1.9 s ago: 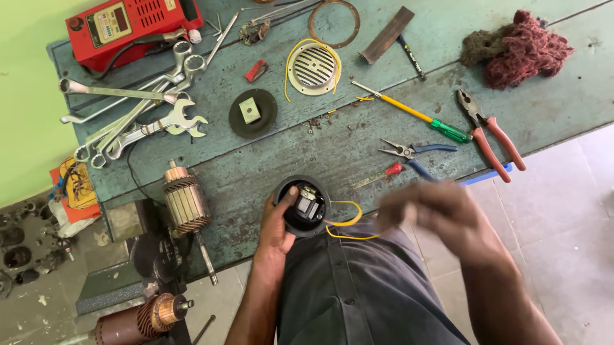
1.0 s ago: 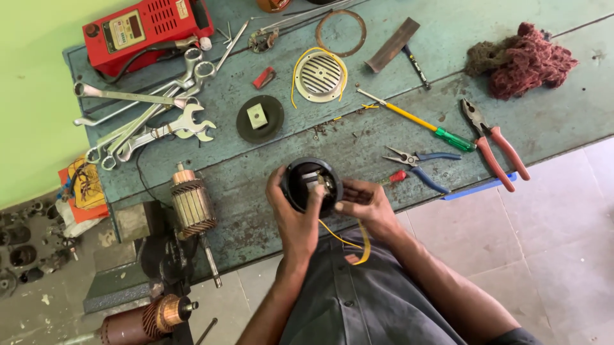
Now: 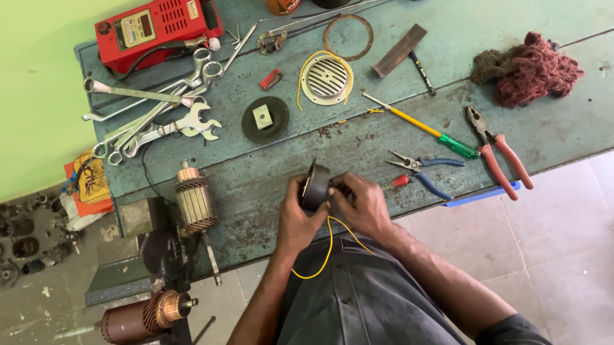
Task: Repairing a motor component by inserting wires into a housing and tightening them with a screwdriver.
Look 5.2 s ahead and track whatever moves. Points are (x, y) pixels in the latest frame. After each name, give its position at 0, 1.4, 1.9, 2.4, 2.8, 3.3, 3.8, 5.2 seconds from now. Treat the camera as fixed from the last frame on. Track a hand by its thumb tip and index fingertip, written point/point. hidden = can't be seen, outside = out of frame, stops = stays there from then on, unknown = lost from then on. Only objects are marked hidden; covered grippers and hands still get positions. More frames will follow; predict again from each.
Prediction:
round black housing with yellow wires: (316, 187) (309, 182) (295, 170) (294, 169) (292, 170) (294, 169) (303, 168) (325, 160)
yellow screwdriver with green handle: (421, 126) (421, 126) (428, 138) (355, 219) (357, 221) (361, 221) (357, 228) (417, 246)
left hand: (329, 202)/(311, 178) (318, 196)/(299, 173) (303, 182)/(286, 160) (309, 178)/(287, 165) (311, 179)/(286, 166) (312, 179)/(288, 164) (320, 177)/(299, 161) (339, 172)/(324, 154)
right hand: (331, 193)/(334, 184) (391, 140)/(394, 137) (434, 169)/(434, 168) (388, 261)/(383, 235) (387, 257)/(380, 233) (388, 251)/(391, 235) (375, 264)/(387, 261) (436, 278)/(431, 276)

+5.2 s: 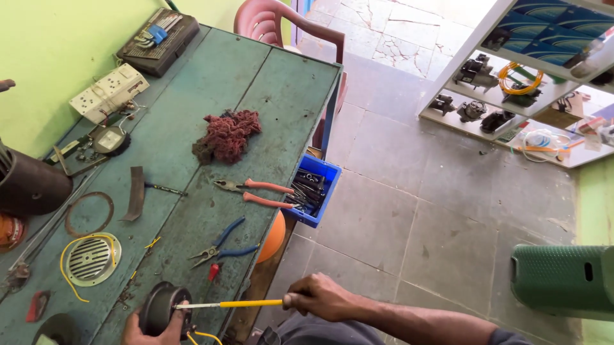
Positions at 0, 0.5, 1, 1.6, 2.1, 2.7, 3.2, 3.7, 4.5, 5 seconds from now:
round black housing with yellow wires: (165, 309) (151, 328) (138, 327) (110, 339) (99, 341) (129, 334) (130, 319) (157, 312) outside outside
yellow screwdriver with green handle: (248, 304) (222, 316) (194, 327) (170, 329) (178, 312) (205, 250) (163, 232) (163, 237) stops
left hand: (185, 305)/(161, 305) (168, 322)/(145, 322) (156, 323)/(138, 317) (126, 332)/(104, 335) (113, 336)/(89, 336) (154, 329)/(119, 331) (167, 319)/(135, 313) (146, 332)/(134, 342) outside outside
right hand: (285, 307)/(292, 306) (266, 325)/(273, 308) (240, 337)/(253, 315) (221, 335)/(230, 316) (221, 305)/(233, 292) (239, 240)/(238, 238) (208, 238)/(197, 225) (177, 288)/(174, 276) (144, 321)/(139, 318) (139, 338)/(118, 318)

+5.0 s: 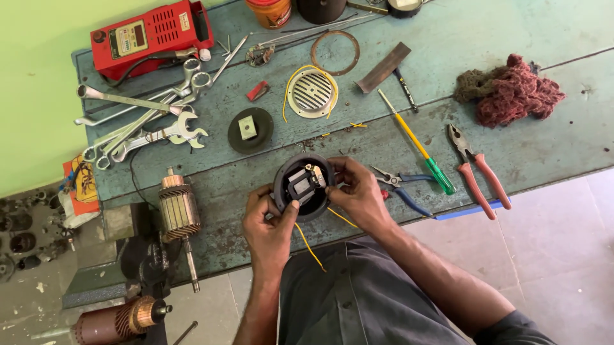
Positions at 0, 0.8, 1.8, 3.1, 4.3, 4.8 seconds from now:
round black housing with yellow wires: (304, 186) (301, 184) (296, 209) (297, 203) (299, 203) (305, 214)
left hand: (295, 204)/(282, 217) (288, 189)/(272, 181) (296, 198)/(281, 193) (291, 202)/(279, 202) (317, 218)/(297, 186) (321, 227)/(302, 196)
right hand: (328, 192)/(326, 163) (329, 186)/(324, 162) (316, 208)/(309, 180) (312, 197)/(311, 184) (328, 194)/(312, 190) (334, 202)/(319, 198)

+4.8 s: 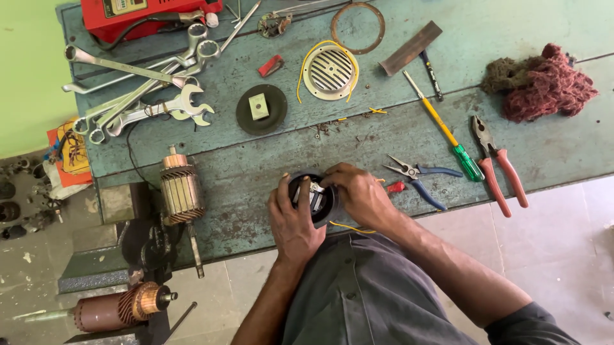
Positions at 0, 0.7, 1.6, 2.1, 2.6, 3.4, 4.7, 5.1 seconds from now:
round black housing with yellow wires: (309, 198) (308, 201) (304, 196) (310, 202) (304, 199) (287, 200) (286, 207) (285, 208)
blue-handled needle-nose pliers: (420, 176) (420, 176) (420, 176) (420, 176) (420, 176) (424, 177) (355, 205) (360, 205)
left hand: (325, 212)/(307, 180) (325, 205)/(298, 180) (321, 209)/(311, 178) (323, 214)/(319, 187) (319, 213)/(312, 185) (308, 209)/(293, 183) (268, 239)/(288, 176) (276, 237)/(283, 181)
right hand: (340, 187)/(324, 182) (349, 200)/(323, 183) (351, 197)/(318, 182) (358, 204)/(333, 186) (397, 192)/(386, 182) (428, 190)/(432, 171) (381, 219)/(372, 190) (383, 222)/(382, 188)

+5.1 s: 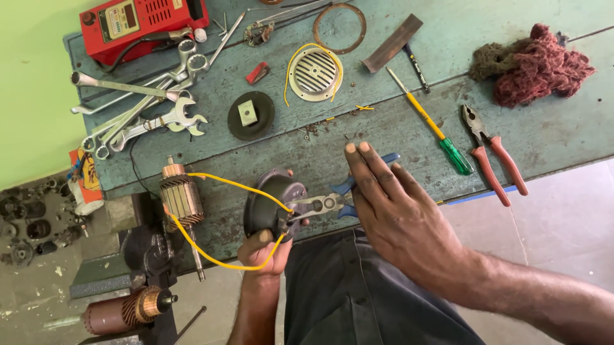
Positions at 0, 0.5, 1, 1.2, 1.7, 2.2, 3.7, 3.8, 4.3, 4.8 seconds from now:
round black housing with yellow wires: (274, 206) (280, 201) (292, 198) (292, 198) (268, 216) (293, 218) (298, 206) (295, 203) (241, 219) (301, 213)
blue-handled needle-nose pliers: (341, 199) (346, 196) (354, 193) (360, 193) (418, 184) (412, 196) (414, 192) (416, 192) (437, 161) (436, 156)
left hand: (264, 234)/(274, 180) (278, 225)/(282, 173) (291, 217)/(290, 173) (290, 213)/(293, 172) (226, 244)/(272, 175) (319, 239)/(301, 201) (316, 227)/(314, 189) (315, 225)/(310, 188) (269, 226)/(243, 203) (320, 232)/(308, 197)
right hand: (368, 216)/(365, 181) (369, 213)/(359, 191) (376, 206)/(364, 184) (383, 212)/(372, 185) (420, 204)/(420, 187) (404, 209)/(410, 196) (404, 201)/(412, 192) (408, 198)/(418, 191) (428, 174)/(438, 164) (377, 142)/(375, 133)

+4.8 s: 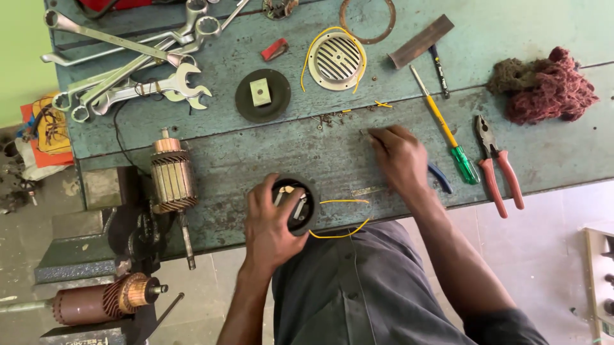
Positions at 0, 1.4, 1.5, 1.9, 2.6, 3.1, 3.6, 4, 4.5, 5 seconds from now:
round black housing with yellow wires: (290, 204) (291, 201) (288, 202) (286, 201) (282, 193) stops
left hand: (307, 226)/(300, 189) (313, 214)/(290, 182) (313, 216)/(289, 181) (313, 217)/(290, 182) (305, 205)/(285, 176) (303, 208)/(285, 178) (305, 207)/(284, 179) (306, 207)/(282, 177) (301, 203)/(280, 175) (312, 210)/(286, 178)
right hand: (374, 139)/(373, 129) (310, 199)/(302, 190) (307, 198)/(301, 190) (352, 188)/(354, 182) (431, 148)/(434, 137) (315, 196)/(308, 178) (305, 184)/(301, 173) (300, 189)/(292, 181) (297, 186)/(292, 179) (343, 190)/(344, 183)

